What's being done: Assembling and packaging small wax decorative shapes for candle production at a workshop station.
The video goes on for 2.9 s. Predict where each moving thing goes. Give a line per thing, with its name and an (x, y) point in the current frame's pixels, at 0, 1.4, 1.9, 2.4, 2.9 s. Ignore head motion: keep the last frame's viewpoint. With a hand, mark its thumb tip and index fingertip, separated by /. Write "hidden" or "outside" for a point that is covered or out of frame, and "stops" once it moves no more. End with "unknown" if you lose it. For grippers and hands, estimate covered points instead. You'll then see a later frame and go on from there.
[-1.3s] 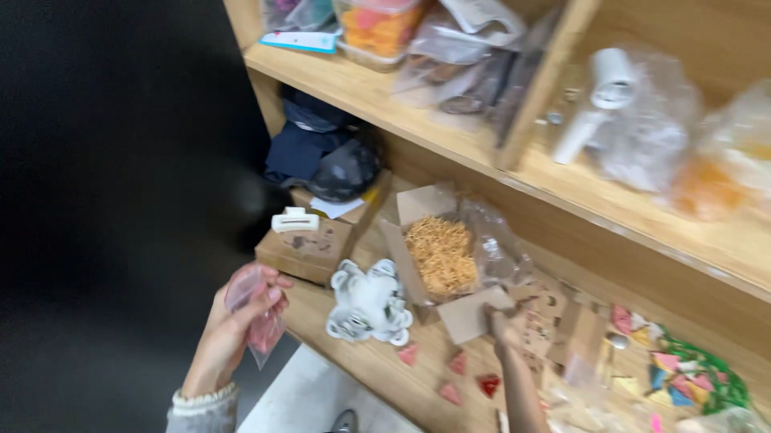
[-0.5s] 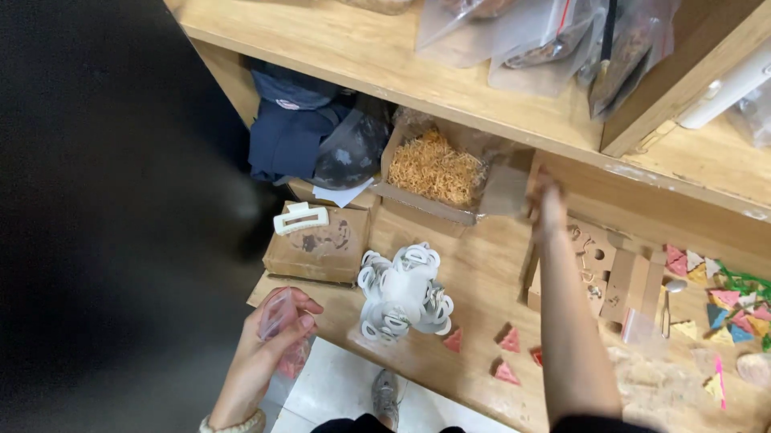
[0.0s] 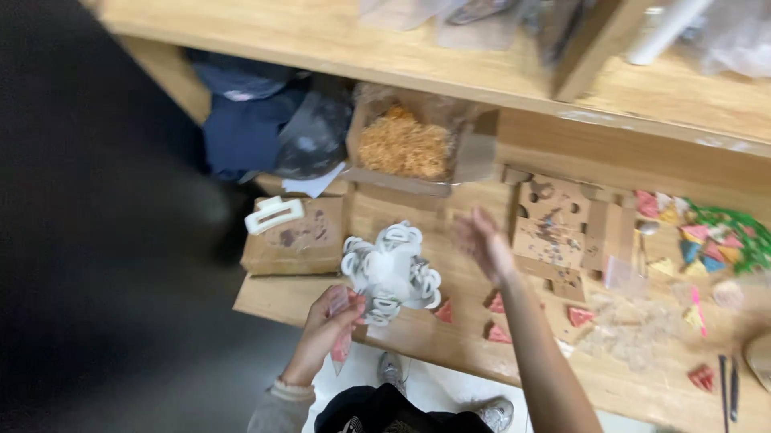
small zip bag of pink pieces: (342, 327) (744, 403) (768, 386) (730, 362) (722, 367)
left hand: (357, 307)/(354, 296) outside/(764, 395) outside (762, 384)/(749, 367) (745, 378)/(733, 354)
right hand: (479, 211)/(474, 204) outside outside outside outside

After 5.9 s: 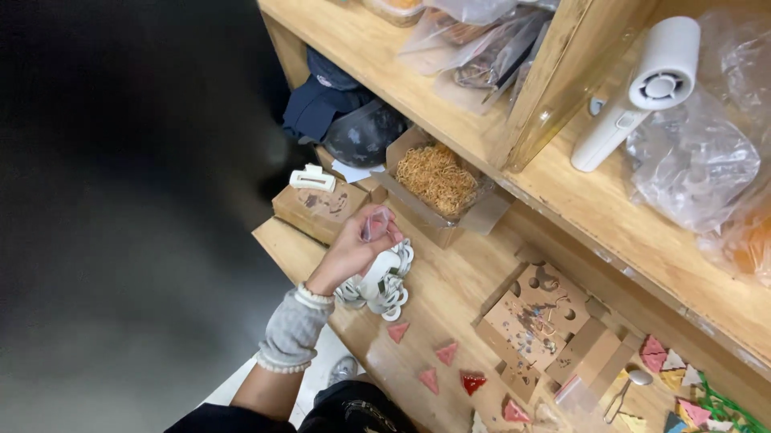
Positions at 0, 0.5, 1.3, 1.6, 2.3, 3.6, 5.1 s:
small zip bag of pink pieces: (375, 227) (323, 176) (305, 173) (303, 242) outside (460, 306) (448, 311)
white handheld fan: (632, 102) (632, 102) (633, 151) (416, 410) outside outside (478, 402)
left hand: (393, 238)/(390, 221) (351, 185)/(350, 166) (328, 196)/(338, 178) (325, 263)/(338, 245) outside (458, 318)/(471, 294) (478, 430)/(479, 422)

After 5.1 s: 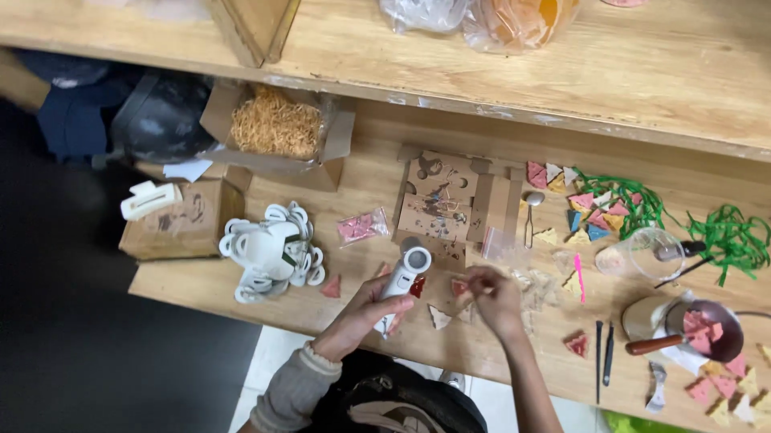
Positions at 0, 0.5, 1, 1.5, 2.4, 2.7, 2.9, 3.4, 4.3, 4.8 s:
white handheld fan: (401, 284) (394, 340) (398, 330) (441, 311) (450, 320) (486, 316) (532, 327) (578, 362) (646, 342) (648, 351)
metal spoon with wire handle: (531, 215) (528, 214) (542, 216) (717, 363) (700, 345) (704, 343) (707, 349) (764, 361) (761, 372) (756, 360)
small saucepan with wooden handle: (708, 332) (708, 332) (708, 332) (708, 332) (708, 332) (708, 332) (708, 332) (708, 332) (699, 338) (684, 335)
left hand: (409, 305)/(411, 299) (409, 359)/(409, 363) (410, 350)/(410, 351) (450, 335)/(449, 333) (459, 340)/(459, 337) (494, 339)/(493, 333) (536, 352)/(528, 347) (584, 389)/(574, 385) (656, 374)/(640, 361) (654, 373)/(638, 368)
right hand: (472, 280)/(468, 274) (522, 241)/(533, 242) (560, 228)/(566, 238) (736, 381)/(737, 383) (718, 353)/(719, 361) (715, 357)/(717, 354) (737, 362)/(724, 360) outside (759, 395)/(759, 375) (761, 362)/(758, 359)

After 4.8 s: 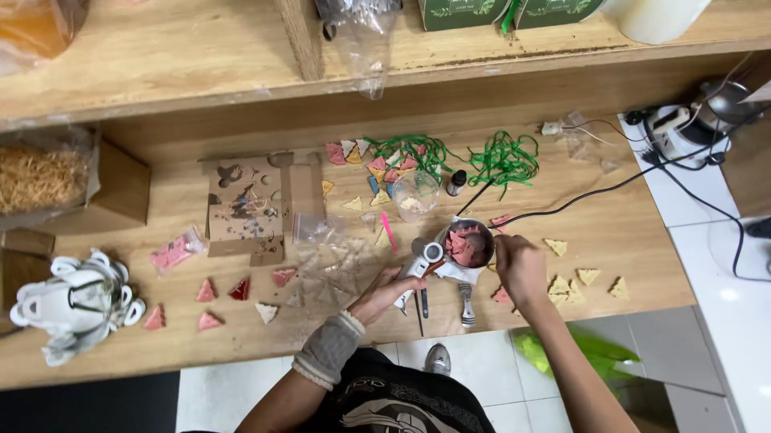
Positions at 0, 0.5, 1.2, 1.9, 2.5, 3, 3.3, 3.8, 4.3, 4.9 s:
white handheld fan: (419, 267) (422, 268) (421, 266) (423, 261) (420, 262) (420, 263) (418, 264) (416, 265) (406, 265) (396, 267)
left hand: (421, 284)/(421, 284) (431, 286)/(429, 285) (430, 285)/(427, 285) (433, 282)/(431, 279) (427, 280)/(424, 282) (427, 282)/(424, 283) (427, 283)/(424, 283) (422, 281)/(423, 280) (414, 280)/(420, 274) (404, 284)/(410, 273)
right hand: (495, 245)/(495, 244) (506, 231)/(501, 229) (487, 262)/(476, 249) (488, 263)/(484, 258) (500, 262)/(492, 252) (514, 246)/(513, 242) (500, 267)/(492, 248) (507, 240)/(505, 234) (493, 247)/(495, 241) (525, 239)/(518, 236)

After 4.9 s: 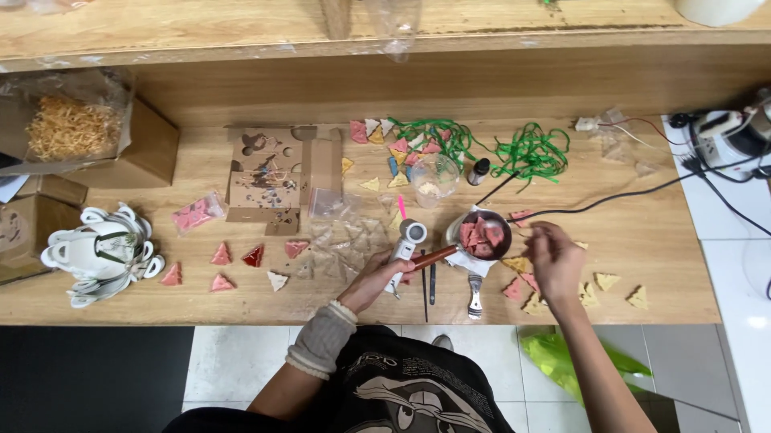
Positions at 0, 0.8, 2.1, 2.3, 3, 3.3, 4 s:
white handheld fan: (405, 248) (407, 249) (389, 246) (361, 243) (340, 251) (334, 251) (319, 322)
metal spoon with wire handle: (513, 233) (516, 242) (514, 253) stops
left hand: (411, 265)/(419, 256) (412, 264)/(420, 257) (393, 264)/(404, 259) (364, 261)/(375, 252) (339, 272)/(352, 259) (334, 273)/(346, 264) (300, 372)/(304, 344)
right hand: (541, 233)/(533, 230) (536, 232)/(526, 234) (532, 279)/(536, 288) (474, 284)/(467, 284) (468, 271)/(460, 259) (450, 281)/(433, 275) (310, 317)/(310, 316)

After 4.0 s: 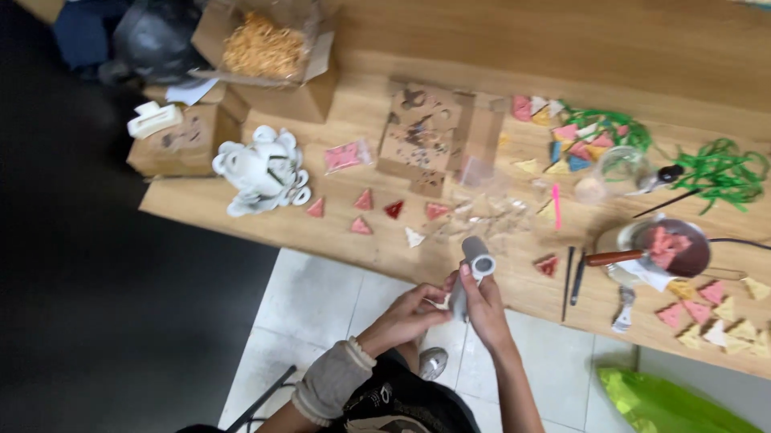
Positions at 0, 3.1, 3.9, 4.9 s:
white handheld fan: (470, 274) (397, 217) (428, 216) (435, 219)
left hand: (446, 316)/(445, 292) (389, 242)/(407, 200) (411, 216)/(418, 166) (423, 194)/(435, 169)

